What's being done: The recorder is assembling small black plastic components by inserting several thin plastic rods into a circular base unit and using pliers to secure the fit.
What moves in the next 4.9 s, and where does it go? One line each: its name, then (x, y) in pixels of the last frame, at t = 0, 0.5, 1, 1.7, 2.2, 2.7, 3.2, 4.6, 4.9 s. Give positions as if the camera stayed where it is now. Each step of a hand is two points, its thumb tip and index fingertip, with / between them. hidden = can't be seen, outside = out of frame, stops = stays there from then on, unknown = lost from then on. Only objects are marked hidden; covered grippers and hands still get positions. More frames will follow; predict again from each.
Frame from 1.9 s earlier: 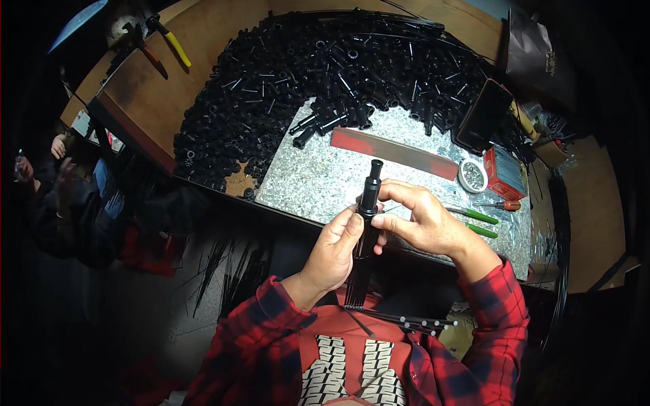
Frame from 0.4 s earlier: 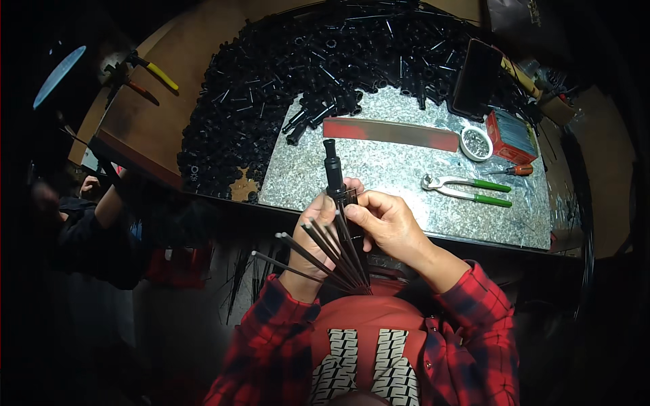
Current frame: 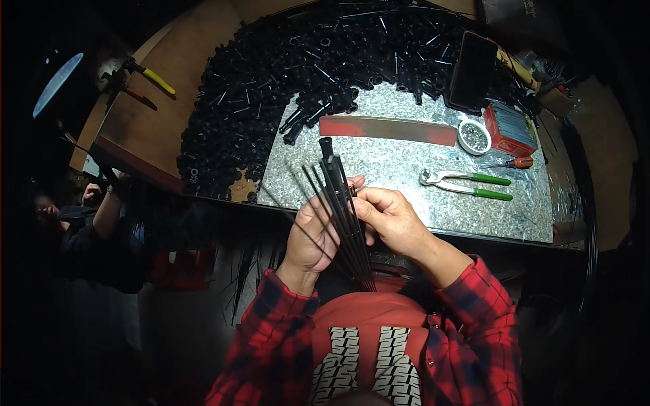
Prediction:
bundle of thin black rods with plastic sleeve: (343, 221) (337, 218) (332, 212) (314, 213) (274, 213) (273, 215) (268, 223) (256, 213) (258, 215)
left hand: (327, 197)/(351, 181) (321, 202)/(344, 175) (323, 192)/(343, 174) (289, 190)/(304, 168) (270, 194)/(272, 187) (269, 194)/(273, 192) (257, 199)/(257, 189) (270, 207)/(258, 197) (273, 208)/(261, 201)
right hand: (350, 202)/(346, 216) (344, 201)/(342, 215) (340, 199)/(343, 214) (320, 198)/(329, 206) (289, 204)/(301, 206) (289, 205)/(306, 211) (274, 214)/(296, 212) (275, 217)/(284, 216) (275, 216)/(287, 211)

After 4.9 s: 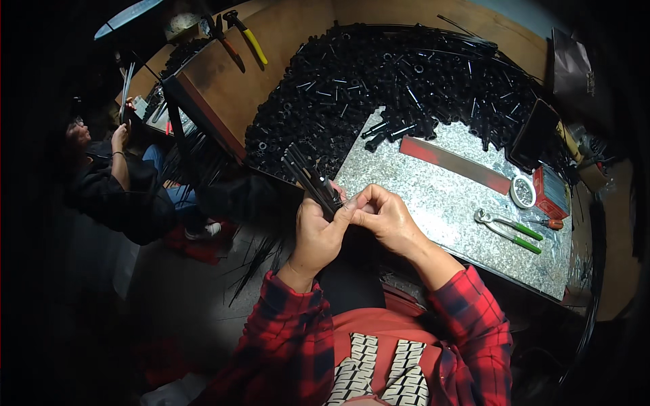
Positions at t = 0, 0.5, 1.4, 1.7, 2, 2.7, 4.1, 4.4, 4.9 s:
bundle of thin black rods with plastic sleeve: (331, 206) (337, 212) (341, 206) (353, 218) (372, 233) (372, 233) (385, 222) stops
green-handled pliers: (508, 229) (508, 229) (503, 226) (499, 213) (456, 234) (433, 255) (429, 270) (428, 272) (430, 260)
left hand: (350, 204)/(340, 193) (354, 207)/(346, 198) (367, 205)/(362, 207) (385, 227)/(376, 222) (405, 267)/(390, 217) (403, 264)/(393, 223) (411, 262)/(408, 237) (404, 267)/(409, 220) (413, 266)/(404, 234)
right hand: (347, 212)/(358, 211) (354, 218)/(359, 210) (505, 240)/(516, 234) (505, 231)/(509, 230) (476, 244)/(490, 237) (463, 268)/(467, 267) (435, 304)/(438, 292) (448, 300)/(428, 301) (440, 285)/(450, 283)

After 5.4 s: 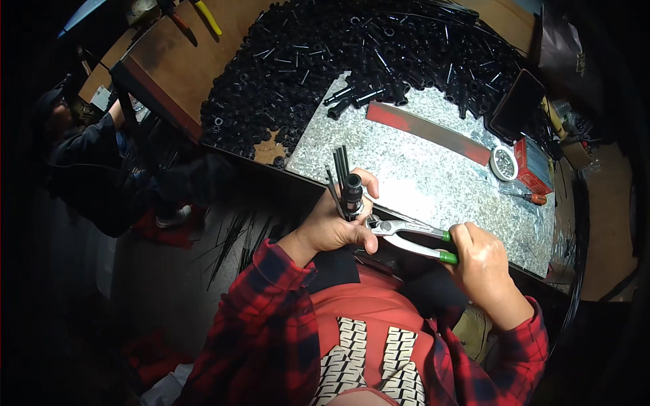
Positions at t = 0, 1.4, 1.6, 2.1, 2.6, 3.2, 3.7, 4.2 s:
bundle of thin black rods with plastic sleeve: (347, 201) (354, 221) (353, 222) (361, 219) (347, 214) (350, 208) (357, 207) (358, 206)
green-handled pliers: (411, 238) (371, 211) (371, 211) (378, 210) (497, 179) (431, 220) stops
left hand: (374, 254)/(370, 190) (374, 242)/(376, 226) (374, 251)/(377, 231) (376, 250)/(378, 229) (384, 229)/(366, 226) (394, 251)/(360, 218) (397, 240)/(372, 219) (396, 237)/(368, 216)
right hand: (446, 254)/(458, 239) (389, 241)/(395, 229) (390, 241)/(395, 230) (387, 246)/(392, 237) (466, 229)/(478, 230) (470, 217)/(481, 218) (468, 219)/(479, 224) (468, 216)/(480, 227)

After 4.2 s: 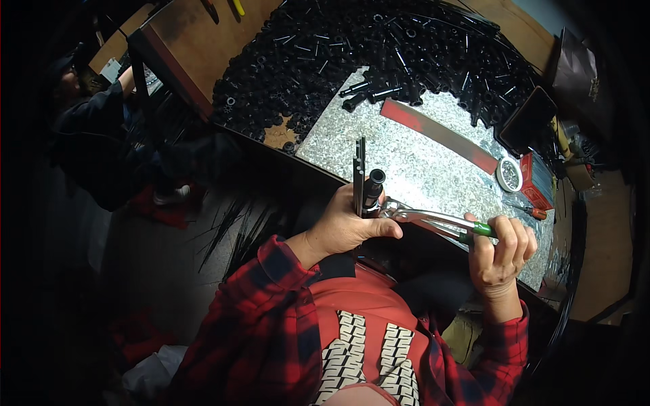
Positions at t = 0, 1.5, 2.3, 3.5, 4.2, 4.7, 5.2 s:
bundle of thin black rods with plastic sleeve: (367, 199) (368, 200) (380, 202) (355, 204) (364, 223) (367, 221) (362, 216)
green-handled pliers: (437, 222) (413, 261) (430, 236) (507, 164) (492, 152) (490, 152) (504, 147)
left hand: (401, 234)/(375, 210) (383, 249)/(395, 216) (399, 245)/(404, 211) (386, 245)/(384, 186) (394, 263)/(394, 197) (396, 259)/(393, 214) (395, 255)/(392, 191)
right hand: (472, 220)/(483, 232) (445, 277)/(433, 294) (450, 266)/(452, 225) (514, 185)/(516, 185) (509, 174)/(511, 171) (505, 175)/(507, 173) (511, 169)/(517, 168)

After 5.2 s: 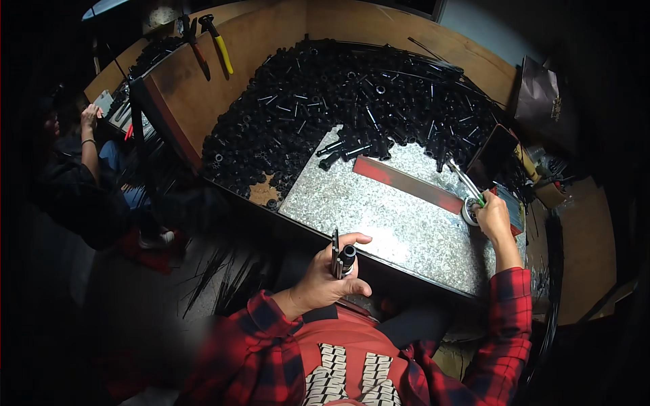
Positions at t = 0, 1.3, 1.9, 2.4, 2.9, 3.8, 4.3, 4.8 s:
bundle of thin black rods with plastic sleeve: (340, 263) (356, 263) (345, 264) (293, 247) (317, 251) (308, 258) (293, 245) (289, 240)
green-handled pliers: (469, 186) (390, 264) (376, 267) (345, 274) (356, 274) (368, 285) (380, 273) (422, 265)
left hand: (371, 294)/(365, 240) (380, 294)/(372, 237) (372, 301)/(370, 237) (312, 284)/(336, 237) (342, 294)/(353, 256) (346, 295)/(347, 260) (300, 268)/(333, 236) (212, 200)/(263, 196)
right hand: (478, 205)/(483, 203) (367, 279)/(370, 270) (357, 280)/(365, 273) (399, 299)/(381, 259) (411, 283)/(395, 252) (410, 301)/(387, 270) (402, 303)/(399, 261) (358, 346)/(354, 329)

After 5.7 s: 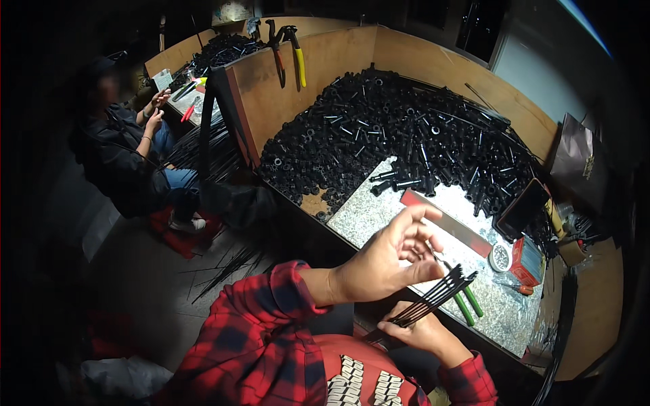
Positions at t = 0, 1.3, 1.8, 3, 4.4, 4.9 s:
bundle of thin black rods with plastic sleeve: (406, 318) (417, 306) (429, 298) (424, 285) stops
small black plastic ring: hidden hidden hidden (432, 207) (452, 223) (456, 231)
left hand: (440, 271)/(440, 219) (475, 270)/(477, 262) (325, 195)/(323, 191) (425, 211)/(438, 194) (439, 224)/(453, 214) (445, 233)/(464, 220)
right hand: (382, 328)/(388, 322) (458, 286)/(462, 269) (469, 273)/(478, 251) (445, 253)/(446, 248) (442, 246)/(437, 238) (443, 255)/(427, 245)

